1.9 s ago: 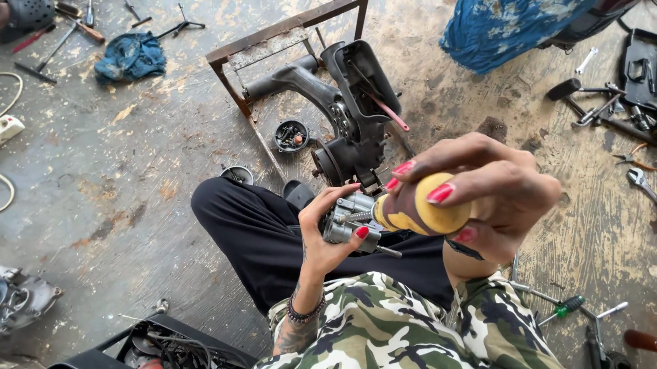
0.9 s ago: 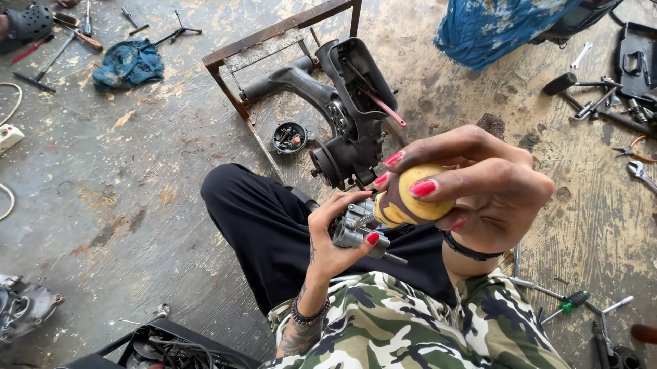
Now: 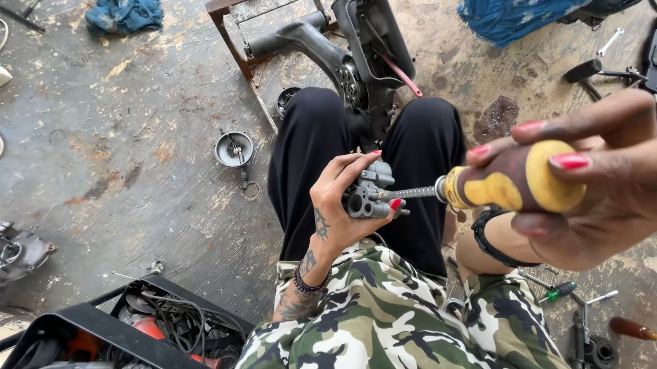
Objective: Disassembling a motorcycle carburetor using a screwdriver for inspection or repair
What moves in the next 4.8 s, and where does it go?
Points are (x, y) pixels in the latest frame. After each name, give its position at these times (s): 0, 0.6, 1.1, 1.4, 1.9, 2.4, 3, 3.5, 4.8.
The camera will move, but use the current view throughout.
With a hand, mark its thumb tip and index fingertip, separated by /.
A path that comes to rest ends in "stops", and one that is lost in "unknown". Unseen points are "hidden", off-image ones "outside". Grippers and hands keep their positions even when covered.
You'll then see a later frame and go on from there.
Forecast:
yellow and brown handled screwdriver: (493, 182) (467, 197) (447, 151) (449, 166) (477, 180) (476, 179) (474, 131) (472, 140) (474, 134)
grey metal carburetor body: (371, 193) (363, 193) (353, 185) (361, 188) (360, 185) (363, 187) (373, 186) stops
left hand: (400, 200)/(378, 154) (388, 201)/(373, 153) (380, 192)/(361, 148) (382, 195)/(370, 155) (382, 192)/(372, 152) (383, 194)/(378, 157) (394, 192)/(387, 154) (392, 192)/(390, 156) (398, 196)/(394, 156)
right hand: (518, 205)/(562, 140) (537, 242)/(532, 202) (479, 176)/(500, 125) (471, 192)/(504, 156) (565, 204)/(560, 197) (522, 231)/(541, 168) (487, 164)/(522, 84) (477, 180)/(522, 108) (499, 189)/(531, 101)

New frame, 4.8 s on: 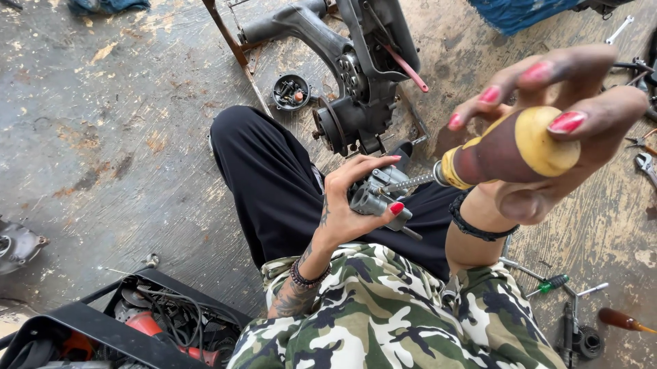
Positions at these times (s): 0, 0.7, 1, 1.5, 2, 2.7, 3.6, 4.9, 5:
yellow and brown handled screwdriver: (491, 156) (481, 158) (483, 161) (467, 187) (476, 187) (486, 182) (470, 188) (464, 179) (466, 184)
right hand: (515, 215)/(559, 127) (544, 175)/(559, 128) (510, 191)/(555, 136) (505, 224)/(524, 183) (506, 222)/(530, 182) (498, 220)/(549, 166) (479, 239)/(529, 169) (493, 208)/(522, 173) (465, 230)/(527, 172)

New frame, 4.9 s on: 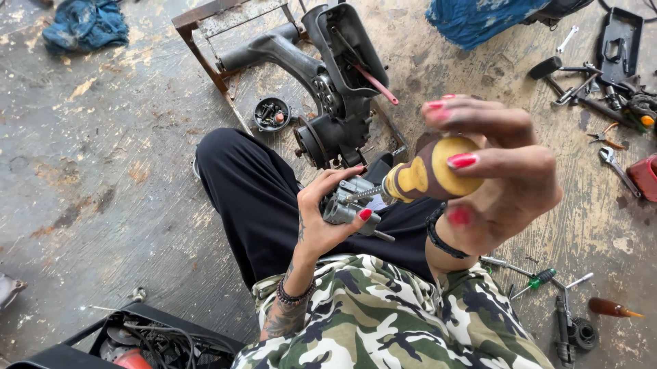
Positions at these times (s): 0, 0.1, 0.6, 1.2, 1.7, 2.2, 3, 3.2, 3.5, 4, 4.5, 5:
yellow and brown handled screwdriver: (422, 176) (426, 181) (420, 191) (401, 172) (404, 167) (485, 68) (368, 84) (367, 85) (370, 83) (364, 88) (367, 87) (391, 70)
grey metal carburetor body: (351, 204) (351, 203) (352, 204) (338, 201) (338, 201) (332, 200) (329, 197) (331, 197) (328, 197) (329, 197) (329, 199) (326, 190)
left hand: (369, 209)/(362, 170) (369, 207)/(362, 170) (369, 208)/(363, 171) (357, 202)/(349, 167) (356, 204)/(349, 167) (350, 204)/(341, 166) (351, 203)/(339, 163) (354, 204)/(343, 162) (348, 202)/(337, 161) (349, 203)/(339, 161) (350, 204)/(339, 161) (346, 196)/(335, 154)
right hand: (450, 200)/(469, 166) (427, 223)/(472, 165) (431, 232)/(461, 175) (415, 190)/(461, 153) (420, 193)/(443, 141) (529, 70)/(535, 42) (372, 88)/(392, 82) (369, 91)/(390, 87) (373, 88)/(392, 85) (363, 96)/(380, 94) (370, 98)/(379, 84) (396, 80)/(408, 63)

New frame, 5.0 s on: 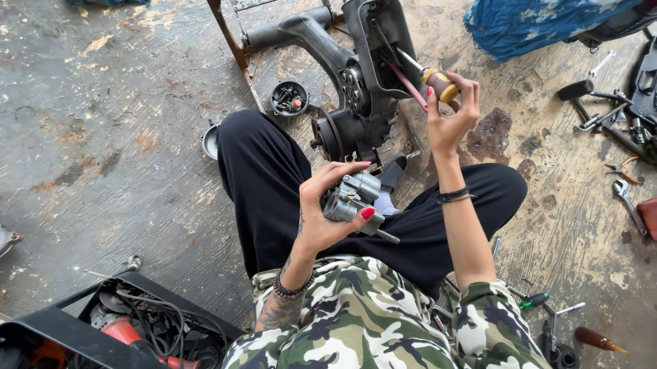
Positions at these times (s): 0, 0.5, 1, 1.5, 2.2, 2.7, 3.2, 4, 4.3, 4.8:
yellow and brown handled screwdriver: (433, 79) (429, 71) (421, 77) (416, 72) stops
grey metal carburetor body: (353, 201) (359, 168) (350, 144) (343, 136) (360, 155) (389, 160) (384, 55) (370, 37) (372, 41) (370, 43)
left hand: (375, 211)/(368, 164) (379, 172)/(371, 133) (369, 149)/(365, 111) (357, 144)/(365, 108) (376, 172)/(387, 123) (396, 165)/(421, 128) (411, 72)/(412, 14) (399, 51)/(389, 1) (399, 55)/(392, 2) (398, 57)/(388, 2)
right hand: (433, 89)/(450, 72) (428, 85)/(442, 70) (411, 92)/(434, 72) (482, 119)/(486, 108) (258, 218)/(267, 176) (269, 189)/(286, 158) (440, 61)/(436, 54) (386, 36)/(382, 29) (379, 37)/(395, 38) (380, 40)/(385, 32)

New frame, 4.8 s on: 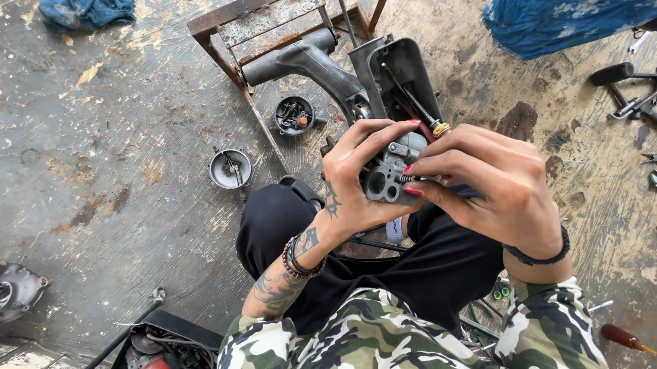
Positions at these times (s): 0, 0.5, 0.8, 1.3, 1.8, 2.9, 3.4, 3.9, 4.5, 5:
grey metal carburetor body: (393, 170) (394, 172) (393, 171) (383, 171) (376, 170) (373, 172) (350, 164) (310, 162) (282, 141) (270, 142)
small brass screw with spring: (410, 178) (412, 181) (408, 180) (400, 179) (392, 177) (396, 185) (415, 169) (486, 81) (478, 132) (427, 182)
left hand: (427, 186)/(413, 125) (433, 200)/(417, 129) (431, 192)/(415, 127) (419, 189)/(403, 127) (412, 187)/(391, 125) (408, 193)/(388, 127) (381, 171)/(351, 118) (306, 158)/(324, 112) (249, 119)/(292, 112) (241, 124)/(278, 123)
right hand: (407, 182)/(413, 170) (413, 198)/(413, 166) (416, 182)/(413, 174) (407, 185)/(399, 177) (387, 184)/(395, 171) (388, 200)/(397, 174) (411, 172)/(416, 153) (486, 79)/(493, 75) (486, 134)/(487, 131) (432, 181)/(440, 172)

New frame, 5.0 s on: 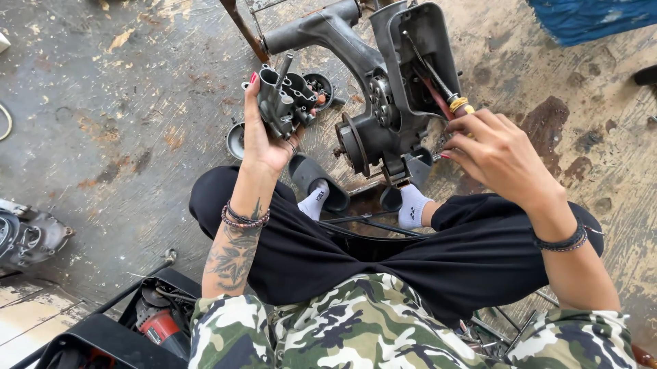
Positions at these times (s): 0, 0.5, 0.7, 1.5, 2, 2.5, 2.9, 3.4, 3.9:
grey metal carburetor body: (284, 100) (286, 101) (275, 105) (221, 144) (258, 193) (247, 104) (206, 114) (195, 122) (280, 137)
small brass screw with spring: (439, 155) (429, 137) (425, 133) (467, 121) (470, 122) (459, 124) (463, 121) (518, 92) (424, 110)
left hand: (257, 77)/(294, 83) (260, 80)/(291, 89) (252, 87)/(281, 95) (213, 137)/(228, 139) (251, 192)/(271, 182) (231, 99)/(259, 100) (184, 110)/(222, 99) (179, 120)/(202, 112) (250, 143)/(315, 103)
right hand: (444, 154)/(453, 146) (441, 139)/(440, 130) (434, 139)/(438, 131) (475, 116)/(480, 113) (477, 116)/(483, 115) (465, 119)/(467, 119) (466, 113)/(472, 115) (527, 84)/(532, 87) (426, 110)/(435, 105)

